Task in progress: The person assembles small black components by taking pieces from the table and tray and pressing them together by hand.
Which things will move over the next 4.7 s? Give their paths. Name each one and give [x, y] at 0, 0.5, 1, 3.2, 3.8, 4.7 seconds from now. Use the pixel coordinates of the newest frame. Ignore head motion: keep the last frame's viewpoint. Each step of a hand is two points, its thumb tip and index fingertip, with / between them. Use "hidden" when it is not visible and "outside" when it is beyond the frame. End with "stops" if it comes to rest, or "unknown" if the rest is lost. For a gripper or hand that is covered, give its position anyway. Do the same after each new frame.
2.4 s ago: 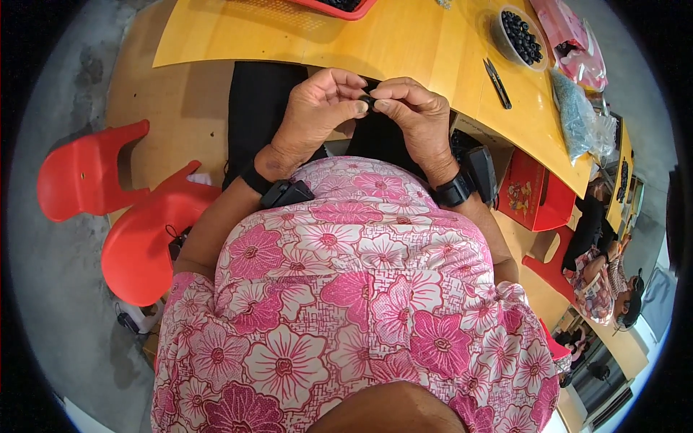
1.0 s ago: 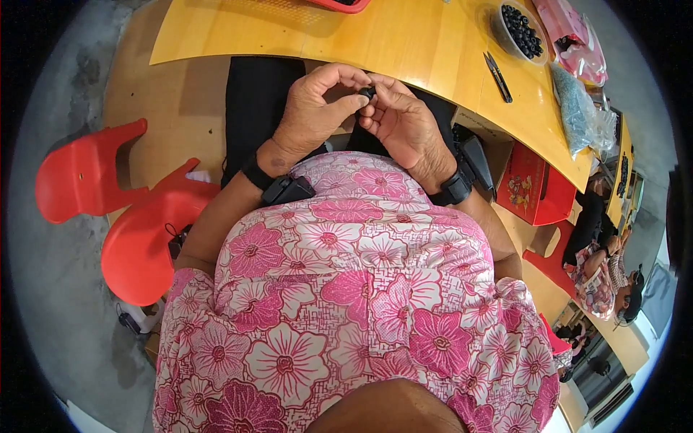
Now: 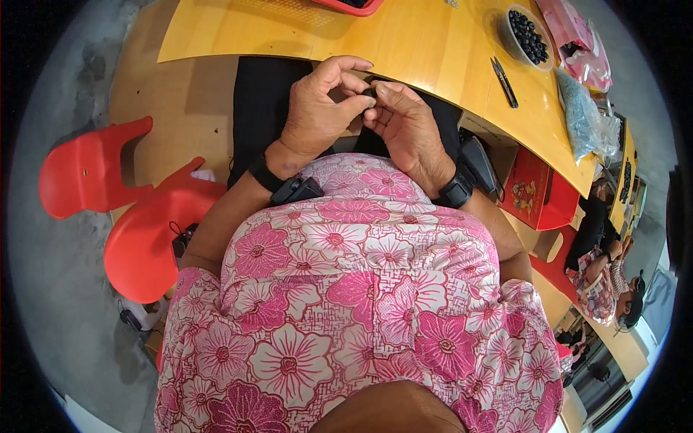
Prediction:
left hand: [368, 99]/[368, 67] [366, 99]/[366, 67] [366, 102]/[369, 70] [362, 97]/[369, 71] [361, 100]/[370, 78] [377, 107]/[379, 78]
right hand: [385, 85]/[378, 89] [382, 86]/[371, 85] [384, 88]/[375, 90] [394, 86]/[368, 92] [386, 86]/[364, 93] [376, 101]/[363, 98]

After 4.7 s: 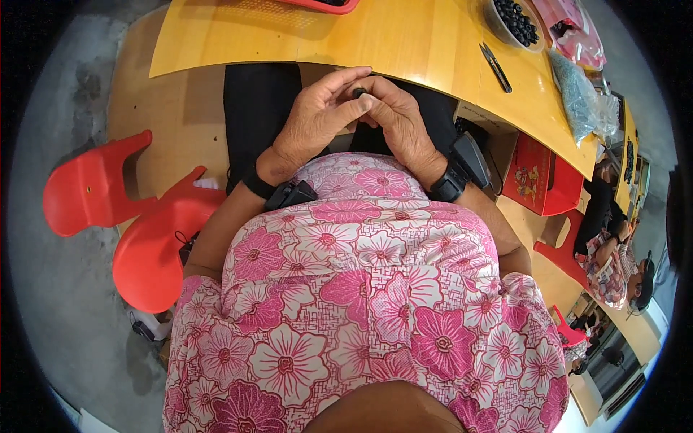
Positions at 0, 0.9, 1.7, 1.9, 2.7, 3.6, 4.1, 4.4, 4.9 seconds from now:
left hand: [367, 104]/[367, 74] [373, 109]/[376, 79] [356, 101]/[359, 85] [356, 99]/[359, 86] [356, 99]/[358, 91] [358, 97]/[359, 90] [356, 96]/[356, 87] stops
right hand: [364, 98]/[352, 95] [366, 105]/[357, 95] [377, 83]/[361, 97] [373, 84]/[362, 98] [364, 90]/[361, 90] [368, 87]/[361, 92] [370, 83]/[361, 90] [368, 81]/[363, 86] [372, 78]/[354, 95]

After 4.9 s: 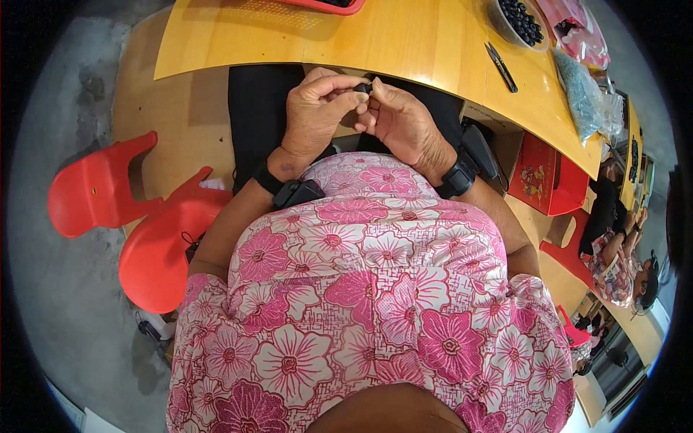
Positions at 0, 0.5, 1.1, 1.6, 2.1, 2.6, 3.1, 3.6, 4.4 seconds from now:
small black plastic assembly: [363, 88] [357, 89] [361, 94] [361, 92] [367, 94] [370, 94] [364, 102] [380, 87] hidden
left hand: [359, 97]/[361, 83] [353, 99]/[356, 83] [370, 100]/[371, 83] [371, 100]/[374, 84] [366, 101]/[370, 88] [366, 102]/[369, 89] [377, 105]/[380, 92] [368, 86]/[382, 83] [359, 106]/[371, 97]
right hand: [379, 79]/[362, 96] [375, 83]/[359, 100] [364, 100]/[357, 95] [367, 100]/[357, 97] [383, 84]/[370, 101] [382, 87]/[371, 102] [370, 107]/[358, 106] [389, 83]/[369, 94] [536, 29]/[538, 32]

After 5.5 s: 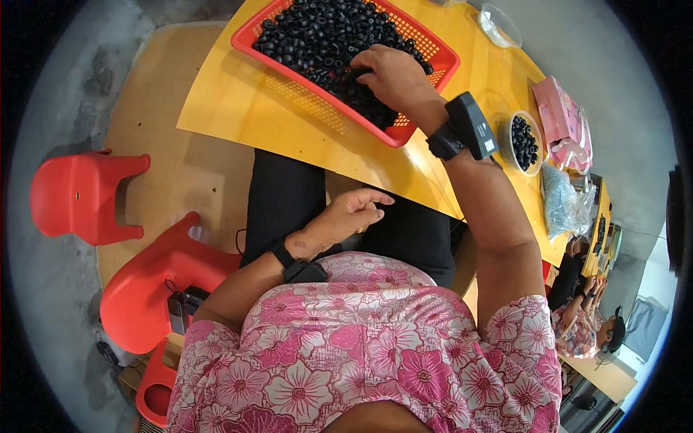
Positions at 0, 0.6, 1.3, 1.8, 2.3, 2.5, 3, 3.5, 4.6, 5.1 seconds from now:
round black plastic shell: hidden hidden [410, 188] [377, 192] [354, 190] [345, 190] [359, 182] [347, 160] [340, 152] [340, 152]
left hand: [382, 215]/[391, 204] [379, 213]/[389, 203] [386, 196]/[393, 175] [373, 202]/[380, 187] [348, 196]/[356, 184] [340, 197]/[347, 185] [358, 190]/[360, 180] [345, 168]/[348, 159] [340, 158]/[341, 152] unknown
right hand: [364, 77]/[358, 64] [368, 71]/[363, 64] [421, 187]/[411, 167] [454, 194]/[449, 176] [589, 221]/[584, 209] [618, 207]/[613, 204] [447, 143]/[444, 130] [407, 105]/[403, 93] [454, 135]/[456, 129] [456, 132]/[461, 126]

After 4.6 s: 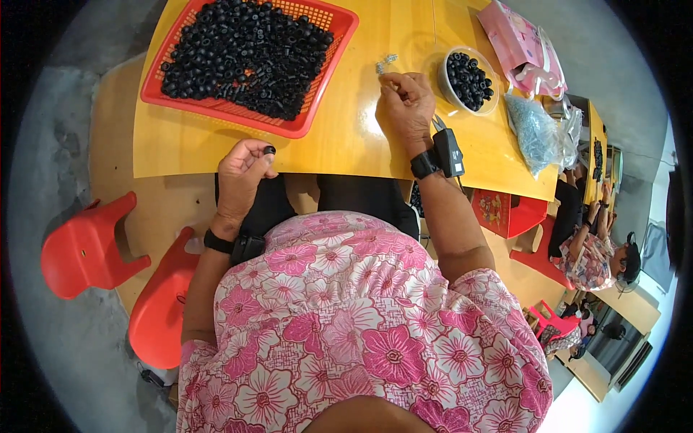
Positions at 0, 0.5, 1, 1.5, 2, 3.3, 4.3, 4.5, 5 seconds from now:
round black plastic shell: [269, 150] [269, 150] [269, 150] [270, 150] [271, 150] [270, 151] [270, 148] [270, 150] [293, 175]
tiny metal spring: hidden hidden hidden hidden hidden hidden [377, 81] [388, 81] [315, 172]
right hand: [387, 91]/[387, 85] [388, 87]/[393, 80] [393, 83]/[395, 81] [386, 87]/[386, 81] [386, 85]/[385, 81] [392, 92]/[385, 86] [387, 84]/[390, 82] [395, 87]/[396, 84] [328, 167]/[325, 164]

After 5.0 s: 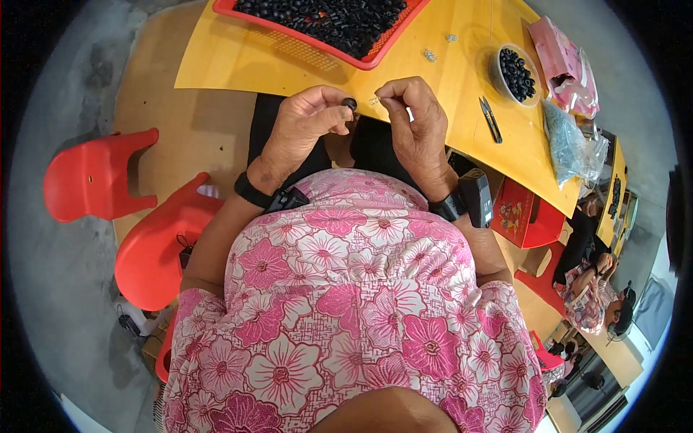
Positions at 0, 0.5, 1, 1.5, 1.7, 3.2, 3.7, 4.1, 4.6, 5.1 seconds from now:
round black plastic shell: [349, 104] [351, 113] [350, 111] [346, 106] [344, 109] [323, 104] [344, 109] [350, 112] stops
tiny metal spring: [375, 101] [360, 110] [354, 110] [351, 104] hidden hidden hidden hidden hidden hidden
small black plastic insert: hidden hidden hidden hidden hidden [358, 42] [378, 93] [366, 110] [359, 108] [361, 109]
left hand: [344, 111]/[348, 101] [349, 121]/[351, 115] [348, 117]/[351, 112] [340, 110]/[346, 105] [339, 112]/[345, 109] [321, 109]/[327, 102] [339, 114]/[346, 108] [343, 119]/[349, 110] stops
right hand: [388, 100]/[388, 94] [375, 119]/[371, 104] [366, 122]/[360, 101] [360, 112]/[355, 95] [351, 114]/[346, 103] [360, 50]/[354, 41] [382, 104]/[380, 87] [371, 120]/[367, 102] [365, 114]/[361, 99] [366, 116]/[361, 100]

